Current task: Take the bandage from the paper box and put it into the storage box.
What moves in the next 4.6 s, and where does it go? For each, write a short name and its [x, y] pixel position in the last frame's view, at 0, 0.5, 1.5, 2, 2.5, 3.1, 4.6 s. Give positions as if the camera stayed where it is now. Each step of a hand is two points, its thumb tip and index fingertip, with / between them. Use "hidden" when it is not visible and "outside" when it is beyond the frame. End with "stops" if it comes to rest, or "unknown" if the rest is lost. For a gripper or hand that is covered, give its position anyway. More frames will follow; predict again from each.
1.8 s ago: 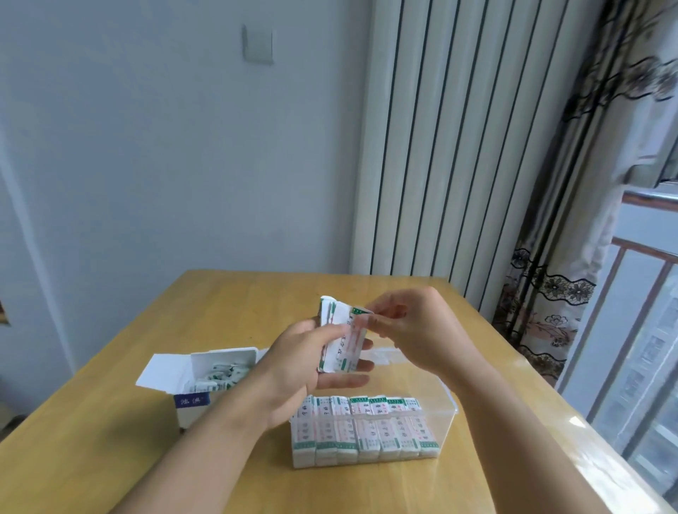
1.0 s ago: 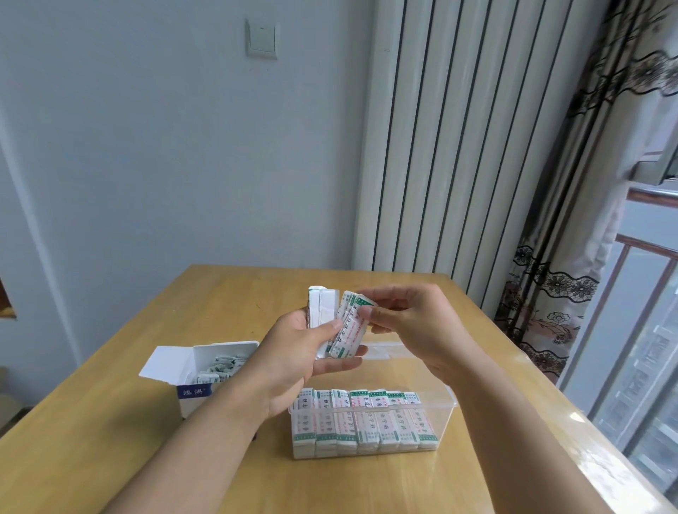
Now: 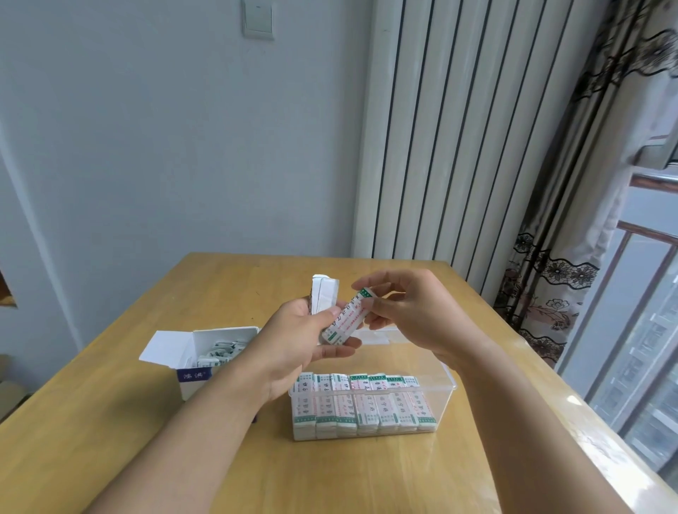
green and white wrapped bandage: [349, 316] [406, 314] [419, 392] [419, 403] stops
stack of green and white bandages: [323, 302] [325, 305] [328, 300] [326, 299] [318, 301] [344, 319] [341, 331]
left hand: [338, 306]/[348, 308] [335, 311]/[349, 316] [337, 309]/[349, 311] [339, 308]/[349, 308] [330, 304]/[339, 302] [348, 315]/[362, 318] [341, 345]/[361, 339]
right hand: [365, 300]/[357, 289] [427, 299]/[412, 294] [416, 354]/[399, 362] [410, 357]/[395, 359] [397, 305]/[384, 318] [358, 305]/[365, 302] [363, 310]/[329, 289]

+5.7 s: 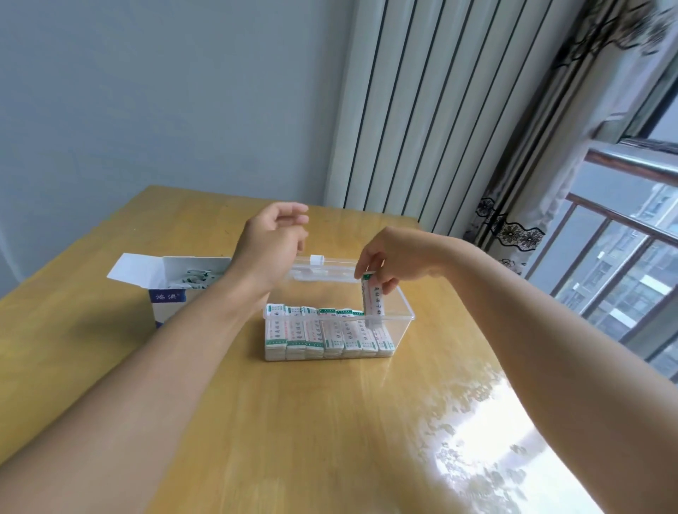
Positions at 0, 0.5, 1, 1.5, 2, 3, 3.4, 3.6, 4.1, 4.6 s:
stack of green and white bandages: [373, 300] [367, 323] [366, 326] [366, 330] [366, 328] [366, 302] [322, 244] [340, 254] [382, 319] [382, 328]
left hand: [295, 242]/[309, 211] [303, 253]/[314, 232] [301, 263]/[317, 239] [300, 264]/[317, 240] [289, 255]/[307, 230] [311, 254]/[322, 234] [325, 252]/[341, 254] [331, 261]/[336, 243] [318, 246]/[332, 229] [314, 250]/[330, 233]
right hand: [376, 283]/[362, 279] [365, 306]/[358, 304] [361, 290]/[361, 290] [372, 296]/[365, 300] [373, 293]/[365, 297] [367, 279]/[365, 275] [337, 227]/[325, 218] [352, 238]/[337, 229] [378, 288]/[369, 292] [382, 296]/[373, 296]

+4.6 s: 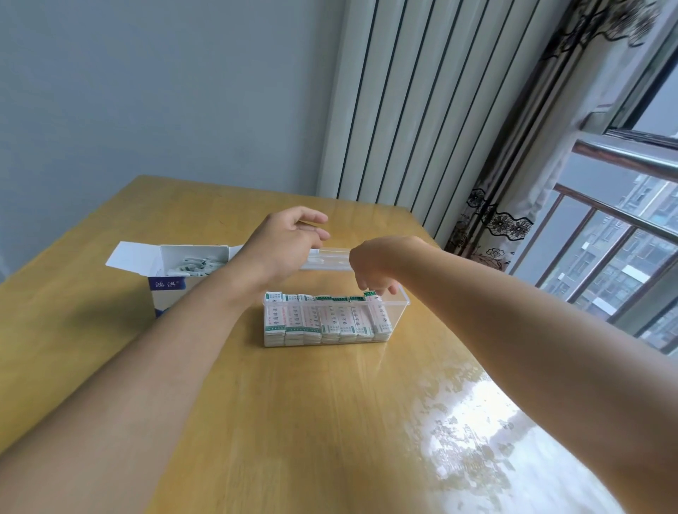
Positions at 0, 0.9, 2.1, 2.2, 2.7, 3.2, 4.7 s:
small bunch of green and white bandages: hidden hidden hidden hidden hidden [192, 255] [182, 232]
left hand: [312, 238]/[327, 221] [310, 238]/[328, 221] [235, 185]/[245, 166] [207, 193]/[217, 176] [139, 210]/[151, 196] [169, 239]/[187, 204] [193, 225]/[193, 225]
right hand: [377, 283]/[369, 284] [368, 285]/[368, 291] [302, 228]/[292, 232] [263, 222]/[247, 223] [202, 261]/[205, 252] [211, 240]/[193, 232] [202, 220]/[197, 213]

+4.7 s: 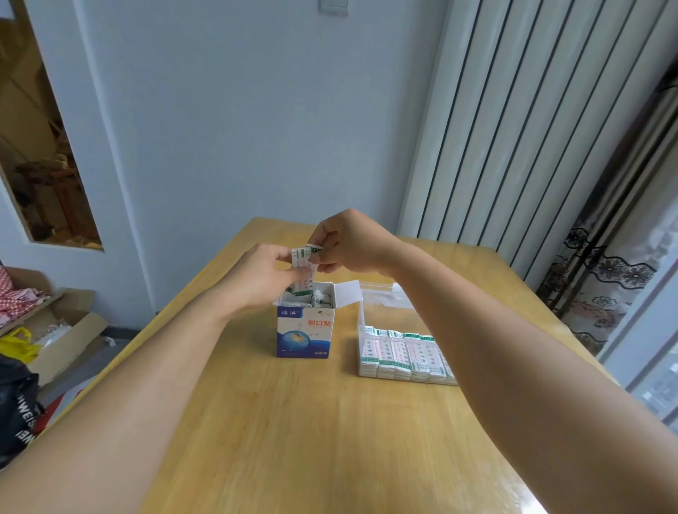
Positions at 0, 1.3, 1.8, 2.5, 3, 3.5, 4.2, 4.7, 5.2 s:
small bunch of green and white bandages: [303, 270] [421, 271] [407, 281] [400, 276] [404, 299] [388, 329] [387, 345] stops
left hand: [312, 265]/[310, 264] [433, 281]/[433, 285] [423, 284]/[426, 290] [394, 284]/[412, 272] [375, 258]/[382, 226] [375, 259]/[393, 240] stops
right hand: [319, 261]/[315, 256] [417, 262]/[428, 252] [419, 264]/[405, 246] [409, 260]/[403, 246] [415, 286]/[409, 284] [399, 317]/[389, 315] [391, 322]/[378, 319] [399, 321]/[381, 323] [391, 322]/[379, 322]

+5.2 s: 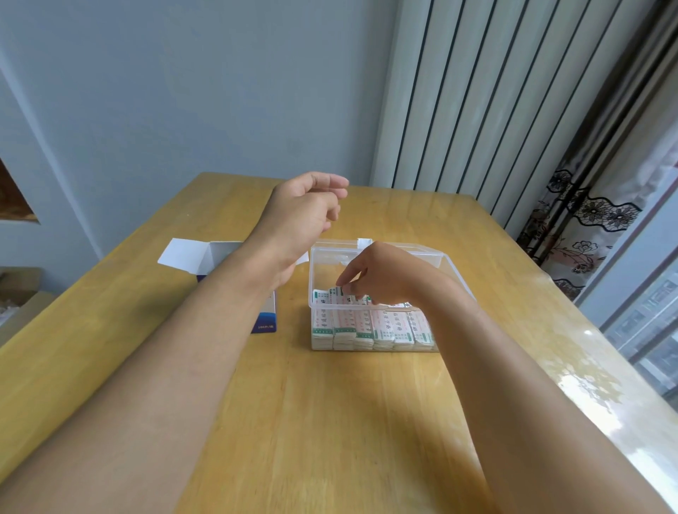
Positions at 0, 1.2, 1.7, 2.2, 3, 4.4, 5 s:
small bunch of green and white bandages: [344, 312] [365, 313] stops
left hand: [324, 213]/[347, 188] [328, 217]/[352, 193] [327, 215]/[351, 192] [329, 216]/[352, 194] [312, 205]/[336, 181] [324, 217]/[348, 191] [327, 219]/[351, 195]
right hand: [350, 285]/[336, 286] [363, 288]/[361, 288] [364, 293]/[360, 296] [364, 294]/[363, 293] [382, 277]/[373, 281] [384, 293]/[362, 290] [373, 299]/[371, 291]

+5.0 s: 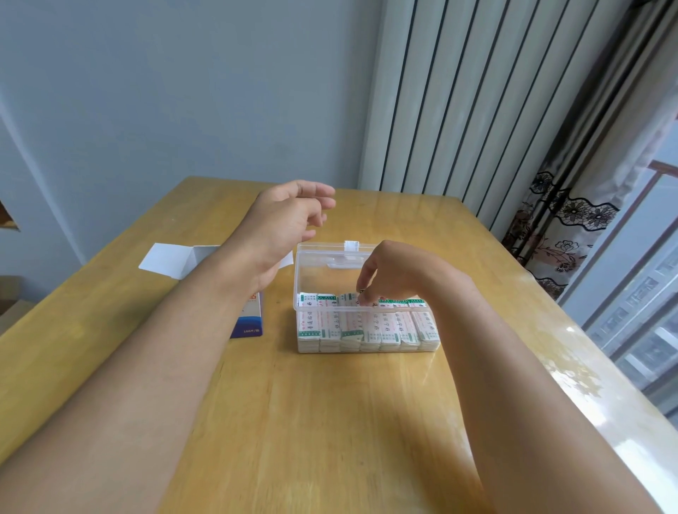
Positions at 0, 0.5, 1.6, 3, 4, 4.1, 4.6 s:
left hand: [311, 222]/[334, 198] [313, 224]/[337, 201] [314, 225]/[337, 202] [313, 226]/[336, 201] [165, 238]/[185, 219] [165, 238]/[186, 219] [185, 242]/[205, 244]
right hand: [359, 301]/[358, 293] [361, 288]/[355, 288] [353, 290]/[341, 292] [378, 286]/[372, 286] [248, 252]/[233, 247] [250, 252]/[239, 253] [243, 268]/[242, 259]

